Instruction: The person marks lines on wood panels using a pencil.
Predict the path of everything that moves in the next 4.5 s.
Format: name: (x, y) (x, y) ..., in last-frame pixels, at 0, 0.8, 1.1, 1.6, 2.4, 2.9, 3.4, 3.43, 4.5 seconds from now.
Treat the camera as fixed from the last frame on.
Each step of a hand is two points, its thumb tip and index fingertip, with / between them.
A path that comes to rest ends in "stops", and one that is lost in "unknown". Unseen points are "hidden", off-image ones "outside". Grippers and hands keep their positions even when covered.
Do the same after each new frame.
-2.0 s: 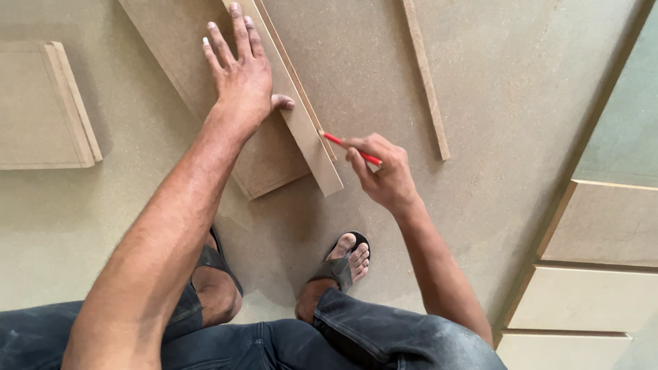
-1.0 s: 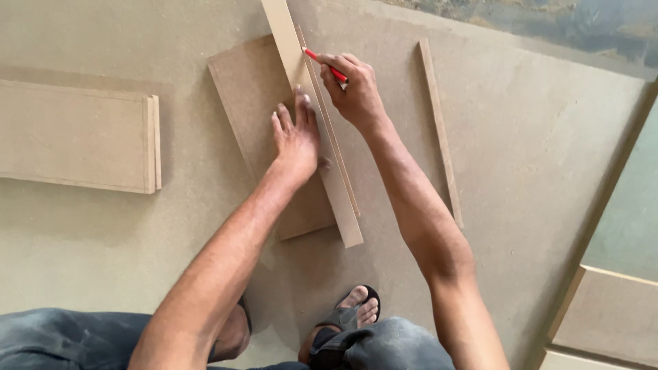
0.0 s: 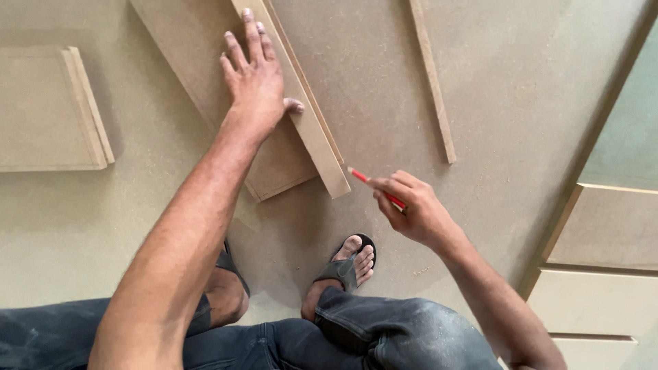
red pencil: (377, 188) (341, 17) (397, 94) (366, 107) (356, 66) (339, 64) (357, 119) (355, 119) (341, 124)
wide pale wood strip: (288, 90) (229, 33) (274, 44) (316, 188) stops
brown MDF panel with pencilled border: (231, 80) (231, 80) (231, 80) (265, 78) outside outside outside outside outside
left hand: (301, 113)/(257, 25) (300, 94)/(260, 4) (329, 78)/(316, 40) (277, 122)/(250, 127) (3, 110)/(55, 105) (53, 75)/outside (130, 44)/outside (131, 43)/outside (146, 52)/(74, 4)
right hand: (373, 194)/(367, 183) (315, 65)/(314, 29) (358, 127)/(373, 95) (349, 116)/(346, 101) (336, 68)/(333, 61) (327, 74)/(321, 66) (339, 132)/(339, 123) (336, 131)/(337, 122) (324, 136)/(321, 127)

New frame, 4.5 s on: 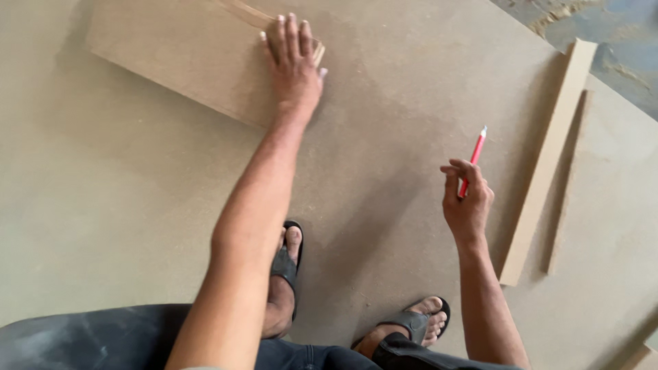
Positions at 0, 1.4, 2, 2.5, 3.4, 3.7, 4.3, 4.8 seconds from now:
red pencil: (473, 162) (534, 335) (631, 308) (636, 316) (625, 284) (530, 352) (560, 303) (590, 113)
wide pale wood strip: (547, 162) (533, 322) (505, 359) stops
thin wood strip: (570, 183) (531, 329) (511, 363) (511, 363) (511, 363) (511, 363) (547, 329) (636, 184)
brown MDF panel with pencilled border: (204, 46) hidden hidden hidden (66, 159) stops
brown MDF panel with X mark: outside outside outside (645, 346) (505, 179) (423, 142) (494, 165) (494, 165)
left hand: (319, 67)/(301, 19) (450, 162)/(460, 133) (521, 217)/(538, 204) (523, 226)/(536, 212) (428, 121)/(405, 145) (334, 83)/(320, 106) (404, 137)/(401, 129) (494, 88)/(486, 89)
right hand: (452, 168)/(453, 160) (484, 314)/(526, 318) (575, 294)/(618, 304) (587, 294)/(626, 308) (593, 286)/(602, 277) (480, 339)/(508, 338) (537, 303)/(528, 294) (554, 143)/(553, 134)

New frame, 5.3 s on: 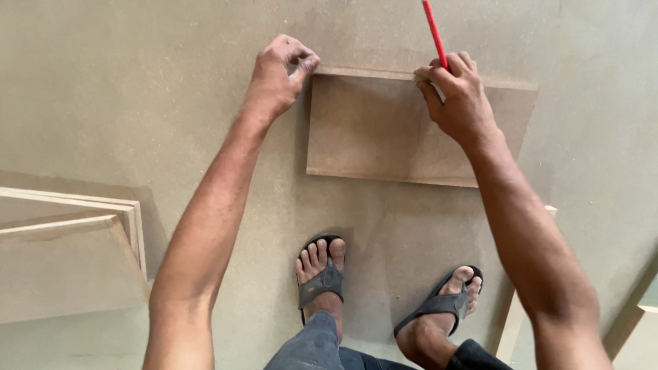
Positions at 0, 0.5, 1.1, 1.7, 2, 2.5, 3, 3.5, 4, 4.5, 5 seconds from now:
red pencil: (435, 36) (439, 17) (381, 16) (377, 17) (372, 19) (414, 4) (364, 95) (352, 92) (495, 56) (481, 104) (452, 54)
thin wood strip: (416, 77) (420, 73) (417, 69) (415, 72) (411, 73) (416, 72) (424, 68) (419, 74) (421, 69) (339, 67) (355, 79)
left hand: (316, 64)/(315, 60) (322, 59)/(319, 54) (323, 57)/(320, 52) (322, 60)/(323, 57) (326, 61)/(333, 58) (328, 54)/(331, 53) (333, 52)/(336, 52) (325, 62)/(334, 57) (326, 56)/(329, 58) (353, 73)/(357, 63) (381, 83)/(384, 82)
right hand: (422, 81)/(421, 75) (410, 77)/(413, 61) (360, 59)/(364, 50) (358, 61)/(360, 52) (356, 63)/(356, 53) (387, 45)/(387, 6) (368, 106)/(355, 89) (355, 104)/(341, 92) (472, 81)/(471, 64) (439, 119)/(469, 98) (448, 82)/(443, 74)

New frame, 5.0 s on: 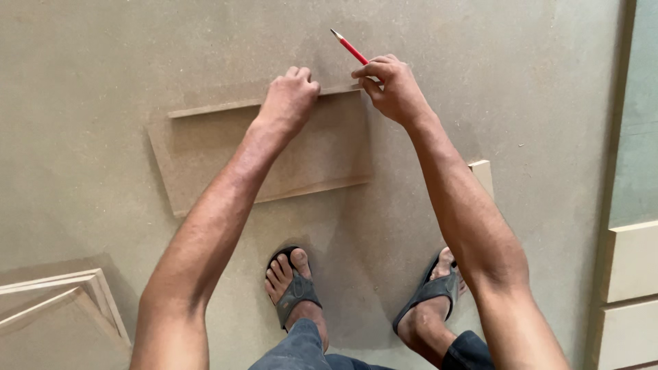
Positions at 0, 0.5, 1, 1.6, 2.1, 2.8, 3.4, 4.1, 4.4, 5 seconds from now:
red pencil: (356, 53) (351, 64) (350, 62) (349, 63) (351, 64) (352, 63) (392, 86) (385, 115) (361, 120) (382, 74)
thin wood strip: (269, 101) (270, 99) (269, 100) (266, 102) (268, 99) (273, 101) (279, 103) (282, 99) stops
left hand: (305, 96)/(308, 94) (322, 90)/(326, 87) (321, 88)/(325, 87) (317, 91)/(323, 90) (319, 90)/(326, 88) (327, 92)/(343, 81) (336, 94)/(344, 87) (333, 91)/(342, 87) (335, 92)/(342, 87) (330, 144)/(344, 107)
right hand: (361, 79)/(354, 73) (358, 86)/(347, 77) (354, 85)/(347, 76) (354, 85)/(346, 77) (357, 85)/(347, 77) (359, 85)/(353, 80) (383, 95)/(374, 77) (382, 124)/(373, 113) (367, 129)/(358, 117) (374, 92)/(372, 79)

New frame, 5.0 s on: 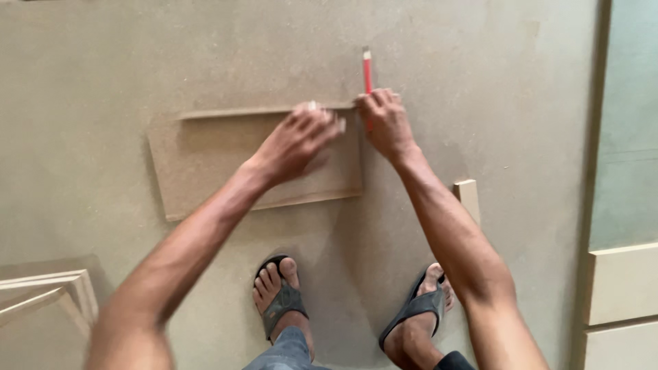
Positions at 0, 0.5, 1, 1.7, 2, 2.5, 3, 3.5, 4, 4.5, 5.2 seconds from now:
red pencil: (368, 87) (422, 89) (412, 56) (405, 72) (386, 61) (350, 72) (310, 71) (315, 77) stops
thin wood strip: (276, 110) (421, 40) (343, 44) (347, 47) (350, 57) (299, 106) stops
brown MDF panel with X mark: (259, 159) (276, 163) (316, 155) (314, 155) (310, 155) (321, 199) stops
left hand: (320, 153)/(332, 118) (318, 198)/(306, 139) (362, 164)/(311, 137) (305, 170)/(296, 119) (304, 170)/(275, 125) (255, 121)/(254, 107) (265, 109)/(268, 106) (268, 106)/(270, 103) (270, 107)/(271, 104) stops
right hand: (361, 105)/(359, 92) (410, 89)/(412, 82) (403, 90)/(401, 87) (391, 99)/(393, 92) (374, 81)/(374, 76) (360, 101)/(356, 92) (326, 101)/(318, 92) (325, 100)/(318, 94) (325, 100)/(316, 89) (326, 101)/(316, 92) (324, 104)/(316, 96)

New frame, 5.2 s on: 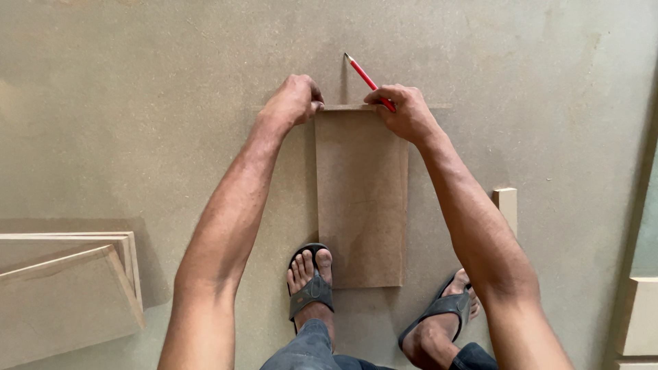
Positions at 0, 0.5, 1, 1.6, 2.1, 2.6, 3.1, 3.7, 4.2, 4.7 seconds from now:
red pencil: (369, 82) (369, 84) (369, 84) (372, 80) (363, 129) (337, 138) (331, 144) (408, 90) stops
thin wood strip: (352, 107) (352, 109) (352, 109) (352, 110) (351, 113) (351, 113) (351, 114) (327, 116) stops
left hand: (320, 109)/(321, 105) (320, 108)/(321, 105) (321, 109)/(321, 105) (325, 113)/(319, 107) (322, 116)/(317, 109) (324, 118)/(318, 110) (323, 117)/(318, 110) (320, 118)/(314, 111) stops
right hand: (373, 107)/(367, 99) (374, 108)/(368, 101) (374, 108)/(367, 102) (373, 109)/(365, 95) (364, 137)/(362, 130) (342, 145)/(329, 137) (337, 149)/(326, 142) (402, 107)/(401, 100) stops

